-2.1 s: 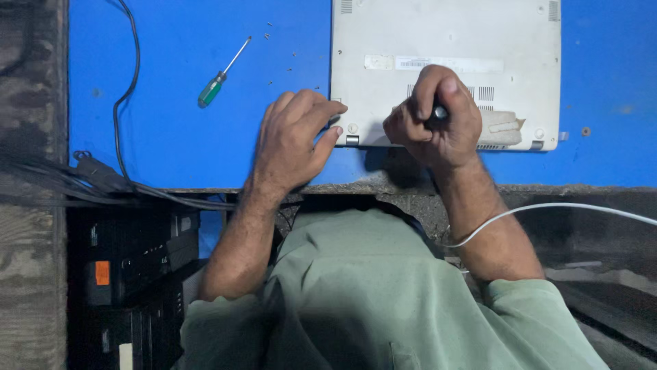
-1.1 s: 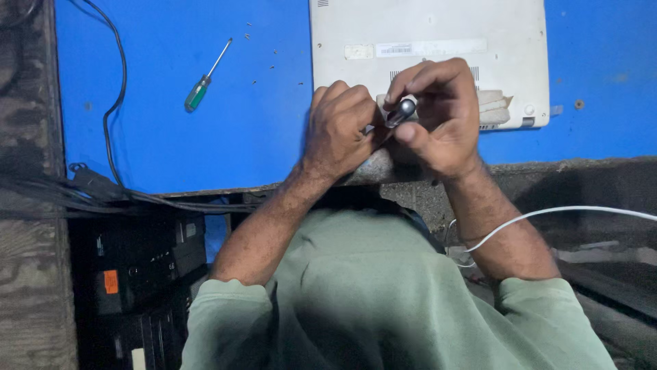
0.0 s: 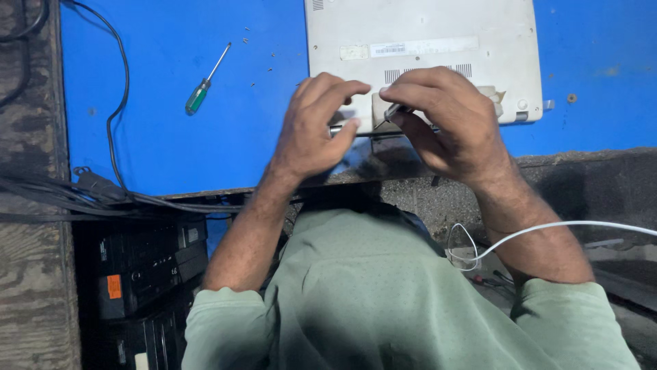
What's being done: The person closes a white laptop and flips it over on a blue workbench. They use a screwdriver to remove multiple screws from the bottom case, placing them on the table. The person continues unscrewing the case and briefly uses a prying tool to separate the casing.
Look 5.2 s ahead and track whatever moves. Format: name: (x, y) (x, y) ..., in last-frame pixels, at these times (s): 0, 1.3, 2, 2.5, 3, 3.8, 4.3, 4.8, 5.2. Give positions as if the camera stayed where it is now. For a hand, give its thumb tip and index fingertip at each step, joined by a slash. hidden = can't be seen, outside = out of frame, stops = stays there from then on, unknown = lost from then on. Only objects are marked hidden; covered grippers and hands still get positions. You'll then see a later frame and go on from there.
white laptop: (423, 50) (423, 50) (423, 50) (433, 85) (400, 104) (418, 88) (417, 100) (402, 106) (413, 114)
dark-handled screwdriver: (393, 114) (567, 49) (610, 77) (610, 77) (610, 77) (610, 77) (610, 77) (610, 77) (587, 69)
left hand: (354, 121)/(363, 90) (212, 99)/(197, 65) (302, 138)/(271, 86) (346, 53)/(331, 51) (320, 65)/(277, 36) (295, 8)/outside outside/(289, 13) (263, 1)/(269, 12) (242, 33)/(283, 39)
right hand: (395, 110)/(386, 93) (579, 57)/(570, 40) (518, 74)/(543, 45) (503, 69)/(519, 48) (493, 57)/(494, 50) (533, 35)/(545, 13) (439, 54)/outside (430, 62)/outside (570, 30)/outside

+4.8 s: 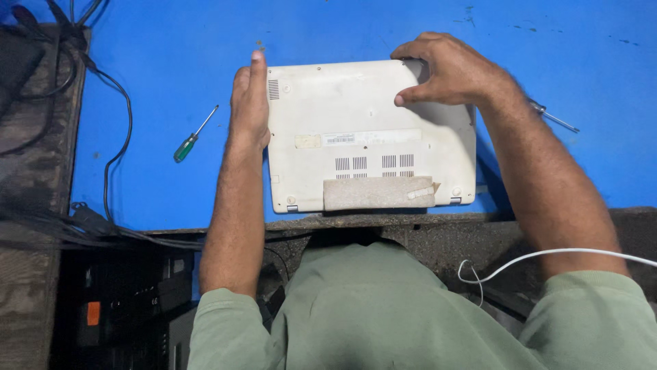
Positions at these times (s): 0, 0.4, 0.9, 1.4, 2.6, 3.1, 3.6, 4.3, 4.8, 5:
white laptop: (370, 137) (377, 142) (384, 145) (381, 147) (377, 142) (353, 149) (354, 161) stops
dark-handled screwdriver: (542, 110) (530, 107) (516, 104) (501, 62) (450, 45) (388, 49) (398, 45) (387, 51) (384, 49) (382, 54)
left hand: (256, 55)/(265, 65) (236, 77)/(272, 84) (219, 102)/(263, 91) (219, 109)/(273, 91) (252, 67)/(276, 78) (276, 82)/(250, 95) (321, 87)/(307, 61) (398, 85)/(380, 78) (390, 80)/(380, 74) (392, 79)/(375, 82)
right hand: (396, 102)/(397, 54) (518, 78)/(533, 51) (517, 111)/(525, 102) (514, 77)/(570, 49) (441, 45)/(475, 24) (404, 23)/(397, 17) (407, 15)/(401, 24) (389, 25)/(394, 18) (383, 30)/(384, 17) (392, 36)/(382, 10)

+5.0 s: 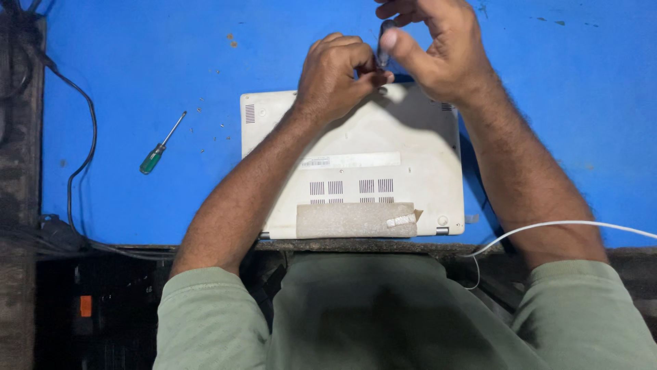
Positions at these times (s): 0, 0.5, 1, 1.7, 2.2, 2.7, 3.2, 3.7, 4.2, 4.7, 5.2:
dark-handled screwdriver: (383, 56) (384, 50) (388, 48) (317, 71) (311, 70) (305, 69) (304, 69) (306, 69) (314, 70) (305, 68) (301, 61)
left hand: (390, 76)/(371, 79) (391, 78)/(375, 72) (371, 86)/(366, 88) (212, 116)/(210, 89) (317, 93)/(318, 94) (315, 95)/(315, 93) (322, 88)/(310, 89) (317, 91)/(312, 85) (332, 89)/(315, 85) (327, 88)/(314, 80) (331, 93)/(313, 84)
right hand: (392, 34)/(382, 5) (379, 51)/(372, 14) (394, 36)/(396, 15) (309, 70)/(297, 41) (307, 75)/(292, 50) (306, 76)/(283, 56) (300, 53)/(297, 37) (305, 32)/(294, 60) (320, 30)/(313, 38) (319, 32)/(305, 37) (292, 57)/(294, 41)

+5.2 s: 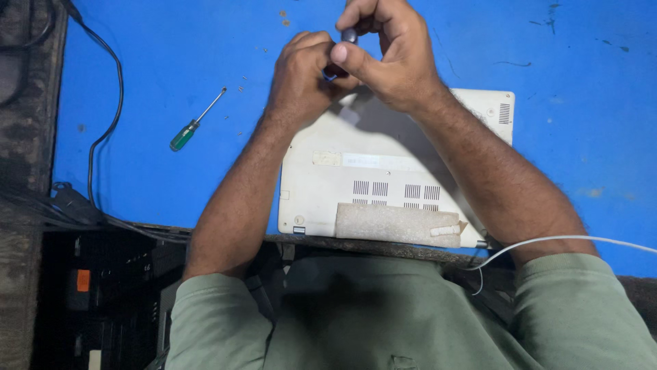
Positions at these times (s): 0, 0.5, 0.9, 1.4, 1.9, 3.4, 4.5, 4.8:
dark-handled screwdriver: (348, 43) (355, 44) (367, 40) (422, 143) (406, 142) hidden hidden (390, 139)
left hand: (362, 81)/(344, 71) (360, 82)/(343, 67) (339, 90)/(343, 55) (294, 69)/(295, 62) (367, 144)/(373, 127) (364, 146)/(360, 141) (370, 151)/(365, 142) (362, 149)/(359, 127)
right hand: (343, 38)/(342, 22) (341, 51)/(348, 20) (377, 22)/(376, 18) (428, 140)/(426, 115) (407, 144)/(409, 122) (375, 133)/(371, 120) (381, 138)/(368, 128) (392, 132)/(380, 123)

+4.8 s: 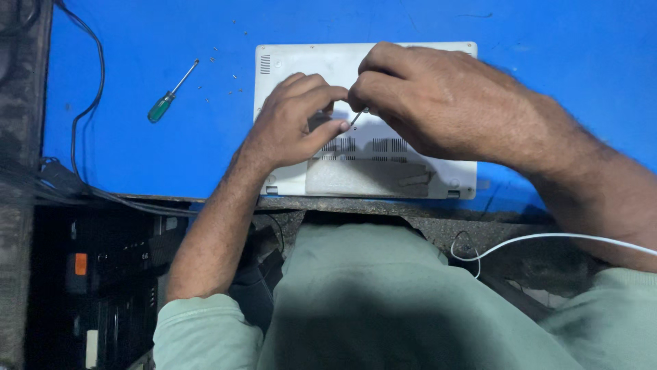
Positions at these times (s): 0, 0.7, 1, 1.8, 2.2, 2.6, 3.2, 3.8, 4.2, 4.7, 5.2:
dark-handled screwdriver: (361, 112) (540, 107) (606, 94) stops
green-handled screwdriver: (171, 94) (171, 94) (171, 94) (218, 81) (245, 77) (268, 86) (334, 95) (559, 203) (558, 200) (552, 196) (532, 195)
left hand: (349, 128)/(346, 105) (246, 108)/(248, 94) (223, 108)/(211, 80) (212, 91)/(203, 76) (227, 75)/(224, 69) (255, 80)/(253, 79) (317, 98)/(315, 85) (450, 65)/(448, 10) (488, 82)/(488, 17) (481, 90)/(487, 15) (474, 98)/(474, 30)
right hand: (371, 106)/(358, 97) (529, 86)/(540, 63) (541, 96)/(558, 63) (568, 134)/(596, 127) (592, 194)/(605, 190) (527, 170)/(531, 164) (493, 187)/(511, 155) (544, 218)/(551, 196) (526, 219)/(543, 193) (511, 216)/(535, 187) (502, 201)/(520, 180)

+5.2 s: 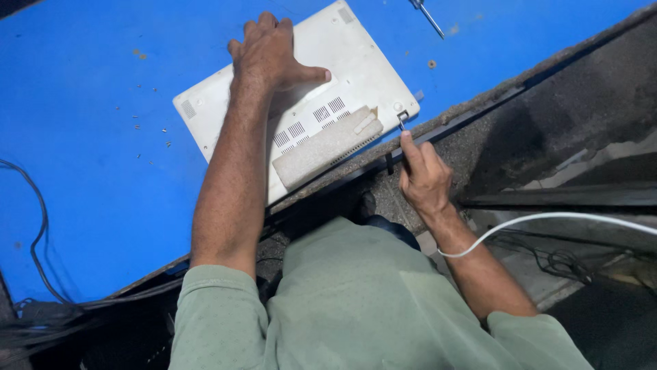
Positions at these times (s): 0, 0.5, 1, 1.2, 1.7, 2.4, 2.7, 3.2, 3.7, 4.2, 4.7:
white laptop: (298, 103) (298, 103) (298, 103) (298, 103) (297, 110) (297, 109) (292, 109) (293, 110) (305, 113) (310, 118) (299, 122)
green-handled screwdriver: (404, 134) (408, 136) (409, 137) (406, 138) (401, 138) (397, 146) (393, 146) (396, 149) (437, 144) (426, 96) (409, 90)
left hand: (326, 81)/(291, 31) (326, 89)/(293, 31) (325, 89)/(296, 34) (325, 89)/(296, 41) (395, 94)/(402, 101) (401, 128)/(407, 109) (396, 125)/(404, 104) (390, 123)/(401, 108) (392, 139)/(407, 116) (386, 147)/(395, 121) (391, 152)/(392, 139)
right hand: (409, 149)/(403, 125) (426, 166)/(414, 138) (406, 156)/(408, 134) (408, 154)/(408, 132) (403, 158)/(406, 134) (398, 159)/(401, 142) (396, 161)/(399, 142) (399, 167)/(401, 149) (435, 147)/(438, 139) (431, 106)/(430, 94) (412, 101)/(415, 88)

